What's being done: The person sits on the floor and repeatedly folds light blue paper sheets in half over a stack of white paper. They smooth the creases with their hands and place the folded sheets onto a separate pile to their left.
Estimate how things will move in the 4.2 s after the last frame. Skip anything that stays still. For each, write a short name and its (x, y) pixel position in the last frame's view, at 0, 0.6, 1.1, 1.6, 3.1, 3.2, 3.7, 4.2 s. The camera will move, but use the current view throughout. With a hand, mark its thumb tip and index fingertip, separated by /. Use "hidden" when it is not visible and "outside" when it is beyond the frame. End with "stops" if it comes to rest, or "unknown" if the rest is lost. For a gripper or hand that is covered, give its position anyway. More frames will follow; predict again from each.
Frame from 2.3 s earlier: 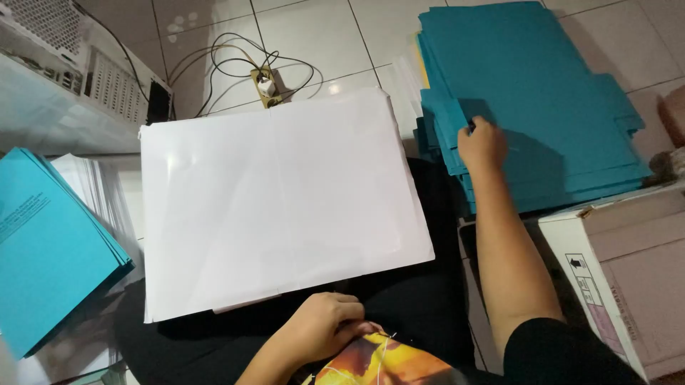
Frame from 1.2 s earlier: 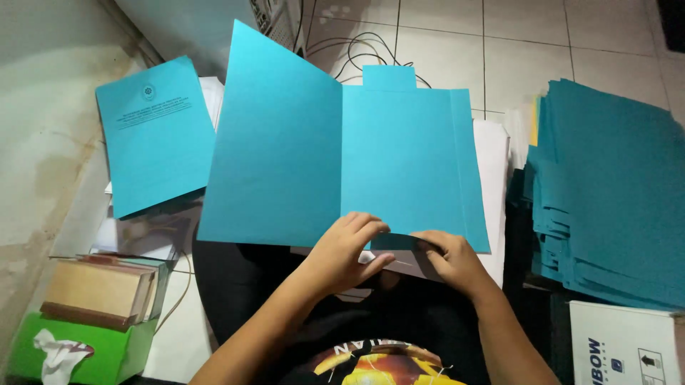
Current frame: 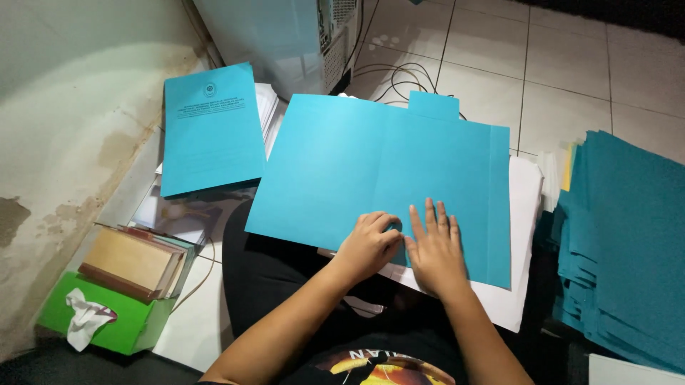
light blue paper folder: (383, 182) (382, 184) (383, 183) (383, 183) (353, 187) (343, 188) stops
left hand: (397, 240)/(397, 239) (394, 237)/(395, 238) (395, 239)/(398, 238) (396, 240)/(400, 238) (411, 282)/(426, 247) (411, 274)/(424, 248) (407, 293)/(427, 265) (401, 285)/(428, 264)
right hand: (406, 239)/(411, 210) (415, 238)/(421, 209) (422, 231)/(437, 205) (429, 235)/(444, 209) (458, 254)/(479, 217) (443, 247)/(449, 221) (434, 252)/(444, 223) (437, 204)/(452, 181)

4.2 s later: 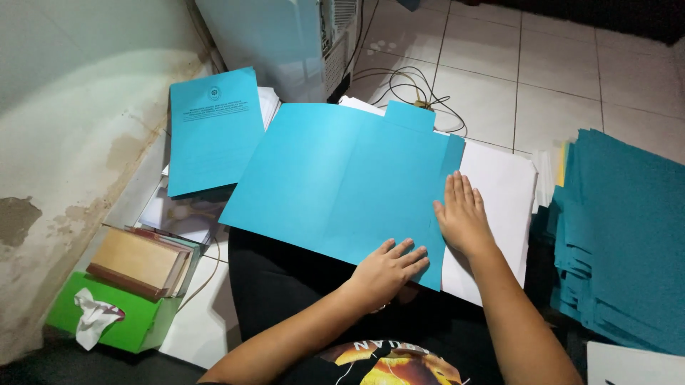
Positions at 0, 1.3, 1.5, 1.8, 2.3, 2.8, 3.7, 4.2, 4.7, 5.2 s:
light blue paper folder: (345, 188) (351, 186) (428, 196) (440, 211) (405, 205) stops
left hand: (402, 280)/(428, 259) (398, 257)/(430, 249) (394, 286)/(436, 285) (343, 187)/(348, 173) (340, 172)/(327, 151) (384, 198)/(373, 171) (373, 175)/(353, 152) (373, 177)/(348, 154) (370, 176)/(348, 153) (354, 206)/(332, 182)
right hand: (435, 202)/(449, 179) (488, 210)/(490, 189) (527, 217)/(524, 215) (521, 221)/(518, 218) (468, 217)/(488, 198) (389, 242)/(398, 214) (420, 170)/(437, 150) (411, 218)/(433, 193) (410, 171)/(427, 149) (451, 183)/(474, 166)

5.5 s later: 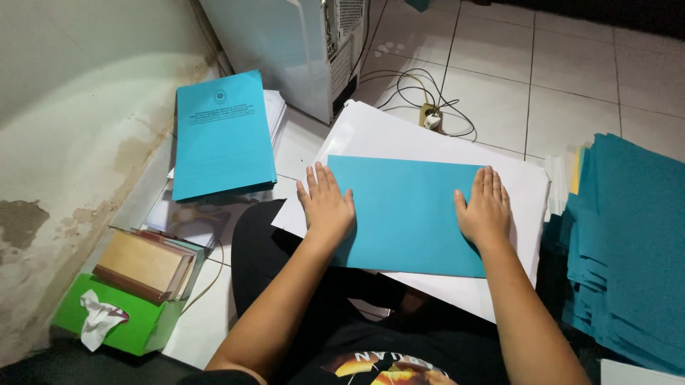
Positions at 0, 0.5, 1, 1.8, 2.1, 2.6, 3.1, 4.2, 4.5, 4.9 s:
light blue paper folder: (408, 215) (412, 218) (409, 219) (413, 216) (410, 217) (407, 220) (409, 219) (404, 228) (406, 220) (523, 183)
left hand: (350, 191)/(326, 171) (399, 187)/(394, 161) (337, 205)/(320, 181) (388, 178)/(384, 154) (350, 172)/(337, 150) (385, 242)/(376, 210) (372, 190)/(359, 165) (376, 296)/(380, 232) (344, 264)/(365, 247) (360, 249)/(372, 242)
right hand: (456, 192)/(481, 174) (402, 193)/(405, 166) (465, 228)/(487, 205) (403, 179)/(414, 154) (458, 187)/(480, 167) (392, 255)/(409, 221) (385, 200)/(399, 174) (460, 252)/(487, 230) (526, 231)/(507, 226) (478, 240)/(478, 220)

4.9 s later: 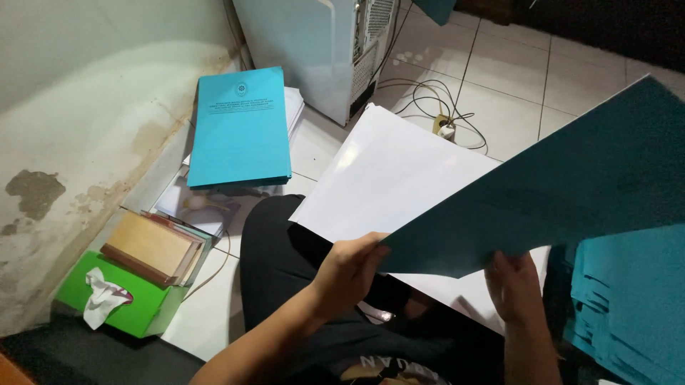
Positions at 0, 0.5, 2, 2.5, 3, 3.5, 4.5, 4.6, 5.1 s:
light blue paper folder: (546, 198) (478, 131) (245, 126) (237, 131) stops
light blue paper folder: (648, 294) (648, 294) (648, 294) (648, 294) (648, 294) (684, 286) (678, 282) (678, 282) (570, 155)
left hand: (383, 249)/(395, 243) (388, 254)/(399, 256) (262, 177)/(242, 180) (444, 229)/(462, 222) (459, 252)/(469, 238) (456, 253)/(466, 239) (455, 251)/(465, 239) (455, 251)/(464, 238) (458, 263)/(473, 263)
right hand: (494, 251)/(493, 231) (462, 218)/(471, 190) (406, 233)/(404, 227) (464, 219)/(458, 215) (602, 266)/(607, 262) (580, 265)/(611, 267) (617, 269)/(621, 272) (618, 270)/(621, 274) (582, 264)/(580, 250)

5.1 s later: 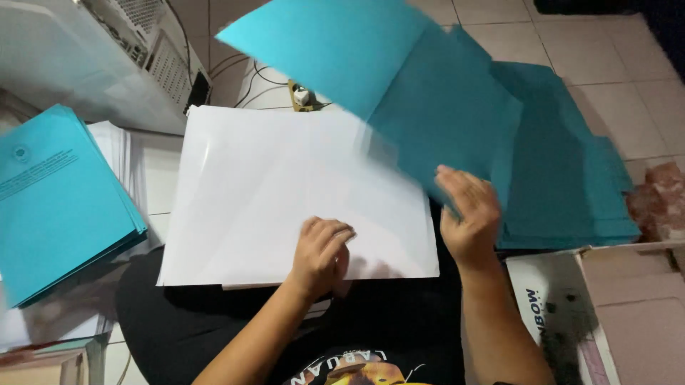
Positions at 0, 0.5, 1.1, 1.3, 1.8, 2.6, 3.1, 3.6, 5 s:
light blue paper folder: (396, 86) (256, 201) (260, 195) (257, 195) (260, 194) (264, 192) (263, 190) (257, 193) (231, 207)
left hand: (344, 242)/(356, 235) (318, 244)/(315, 227) (308, 233)/(300, 232) (298, 231)/(291, 208) (300, 231)/(294, 198) (285, 219)/(273, 193) (290, 222)/(279, 199) (338, 271)/(331, 227) (320, 273)/(334, 239)
right hand: (442, 191)/(436, 178) (352, 257)/(339, 249) (322, 228)/(326, 223) (305, 232)/(303, 208) (305, 231)/(301, 200) (327, 221)/(333, 189) (313, 226)/(316, 195) (375, 204)/(367, 190) (326, 198)/(327, 167)

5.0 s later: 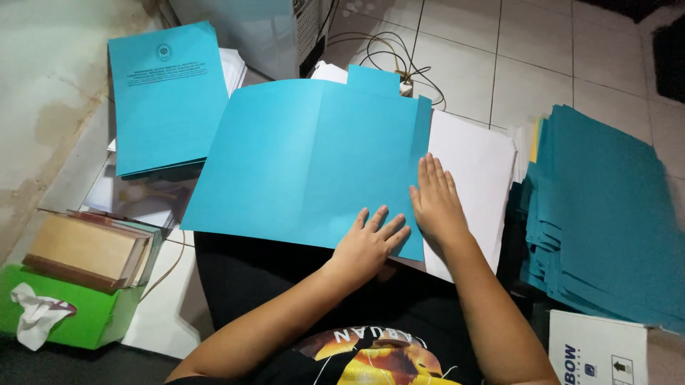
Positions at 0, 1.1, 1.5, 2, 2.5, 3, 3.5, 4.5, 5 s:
light blue paper folder: (314, 166) (312, 165) (313, 164) (310, 164) (312, 164) (372, 198) (443, 192) (392, 186) (392, 188)
left hand: (383, 252)/(409, 227) (383, 257)/(408, 227) (389, 267)/(408, 228) (389, 267)/(407, 227) (380, 257)/(408, 229) (371, 285)/(423, 295) (336, 169)/(337, 144) (380, 187)/(363, 156) (366, 168)/(357, 137)
right hand: (411, 188)/(421, 162) (411, 143)/(421, 120) (409, 215)/(419, 186) (411, 129)/(422, 109) (411, 187)/(419, 160) (474, 226)/(475, 210) (525, 208)/(530, 204) (411, 193)/(425, 168) (368, 162)/(372, 134)

